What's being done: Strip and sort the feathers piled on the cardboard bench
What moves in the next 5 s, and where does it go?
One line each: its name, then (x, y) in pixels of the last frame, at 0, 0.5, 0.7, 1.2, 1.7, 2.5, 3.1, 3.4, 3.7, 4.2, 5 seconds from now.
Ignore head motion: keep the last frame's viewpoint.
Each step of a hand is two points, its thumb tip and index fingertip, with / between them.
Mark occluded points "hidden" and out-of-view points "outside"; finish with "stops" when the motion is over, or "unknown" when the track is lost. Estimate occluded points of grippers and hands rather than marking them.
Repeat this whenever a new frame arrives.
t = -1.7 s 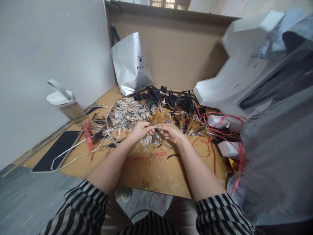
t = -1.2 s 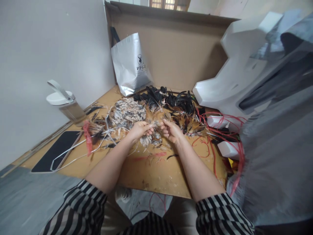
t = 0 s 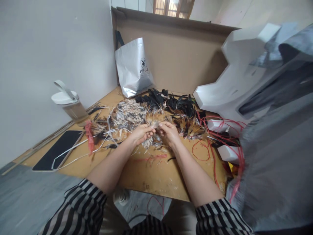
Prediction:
bunch of brown feathers: (156, 121) (155, 123) (154, 121) (155, 122) (145, 116) (146, 117) (154, 123) stops
left hand: (155, 128)/(155, 129) (156, 130)/(157, 131) (156, 127)/(157, 128) (158, 128)/(156, 132) (150, 122)/(150, 123) (150, 122)/(150, 124) (156, 128)/(157, 129) (156, 129)/(157, 129) (156, 129)/(156, 131) (159, 129)/(157, 132) (158, 128)/(157, 132)

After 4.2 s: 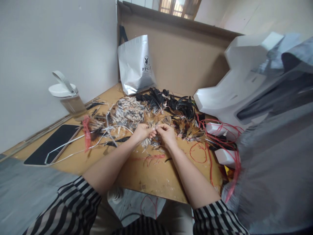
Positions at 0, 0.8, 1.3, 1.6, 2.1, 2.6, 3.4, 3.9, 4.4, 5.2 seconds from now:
left hand: (158, 128)/(156, 132) (158, 128)/(157, 132) (157, 129)/(156, 131) (157, 130)/(157, 133) (157, 128)/(156, 132) (157, 130)/(157, 132) (161, 136)/(160, 136) (158, 138)/(157, 141) (161, 136)/(158, 139) (158, 131)/(156, 135)

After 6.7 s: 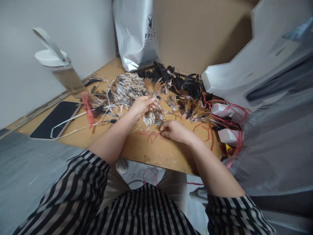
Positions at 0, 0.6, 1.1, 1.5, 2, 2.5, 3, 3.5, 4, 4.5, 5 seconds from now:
bunch of brown feathers: (154, 89) (149, 85) (161, 95) (162, 95) (161, 96) (161, 95) (162, 106) (162, 116) (157, 92) (165, 100) (165, 102)
wisp of thin red string: (155, 135) (170, 96) (163, 110) (161, 109) (161, 111) (161, 109) (152, 119) (160, 127) stops
left hand: (156, 99)/(157, 101) (154, 95)/(155, 96) (163, 104)/(162, 107) (163, 104)/(161, 107) (163, 105)/(161, 108) (162, 104)/(161, 107) (155, 117)/(154, 120) (154, 122)/(155, 124) (158, 102)/(159, 104) (159, 108)/(160, 109) (161, 108)/(157, 112)
right hand: (164, 134)/(161, 134) (170, 102)/(170, 102) (164, 106)/(162, 109) (162, 107)/(161, 111) (163, 108)/(161, 111) (163, 107)/(163, 111) (189, 102)/(191, 102) (191, 98)/(190, 100) (163, 110)/(162, 111) (169, 105)/(168, 107) (171, 105)/(168, 108)

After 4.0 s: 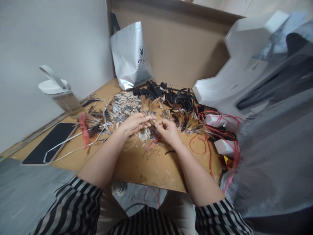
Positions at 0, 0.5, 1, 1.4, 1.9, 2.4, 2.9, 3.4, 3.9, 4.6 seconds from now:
bunch of brown feathers: (150, 109) (158, 116) (158, 118) (155, 128) (171, 127) (159, 115) (159, 128) (164, 117) (157, 129) (170, 130)
left hand: (151, 119)/(153, 121) (153, 124)/(154, 125) (154, 123)/(152, 127) (156, 133)/(152, 137) (164, 133)/(161, 137) (155, 120)/(154, 124) (157, 133)/(156, 138) (158, 121)/(157, 125) (158, 134)/(155, 138) (161, 135)/(160, 138)
right hand: (156, 125)/(156, 127) (162, 121)/(161, 123) (163, 121)/(161, 123) (155, 130)/(156, 133) (161, 128)/(163, 131) (158, 125)/(157, 128) (160, 127)/(161, 130) (159, 123)/(158, 125) (158, 128)/(159, 131) (159, 126)/(160, 128)

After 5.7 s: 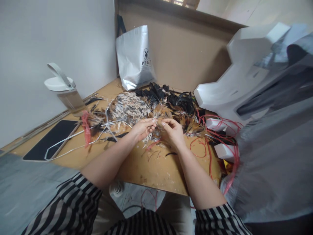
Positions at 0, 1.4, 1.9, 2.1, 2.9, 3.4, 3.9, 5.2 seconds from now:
bunch of brown feathers: (160, 115) (163, 119) (166, 120) (166, 121) (166, 121) (165, 118) (158, 120) (157, 121)
left hand: (156, 121)/(158, 121) (161, 126)/(160, 129) (166, 129)/(164, 131) (163, 127)/(161, 131) (161, 124)/(162, 125) (161, 125)/(161, 127) (162, 128)/(159, 131) (160, 129)/(158, 130)
right hand: (163, 123)/(163, 122) (160, 124)/(160, 125) (167, 121)/(165, 120) (167, 122)/(165, 122) (164, 124)/(164, 125) (164, 123)/(162, 125) (161, 125)/(161, 128) (159, 126)/(160, 129)

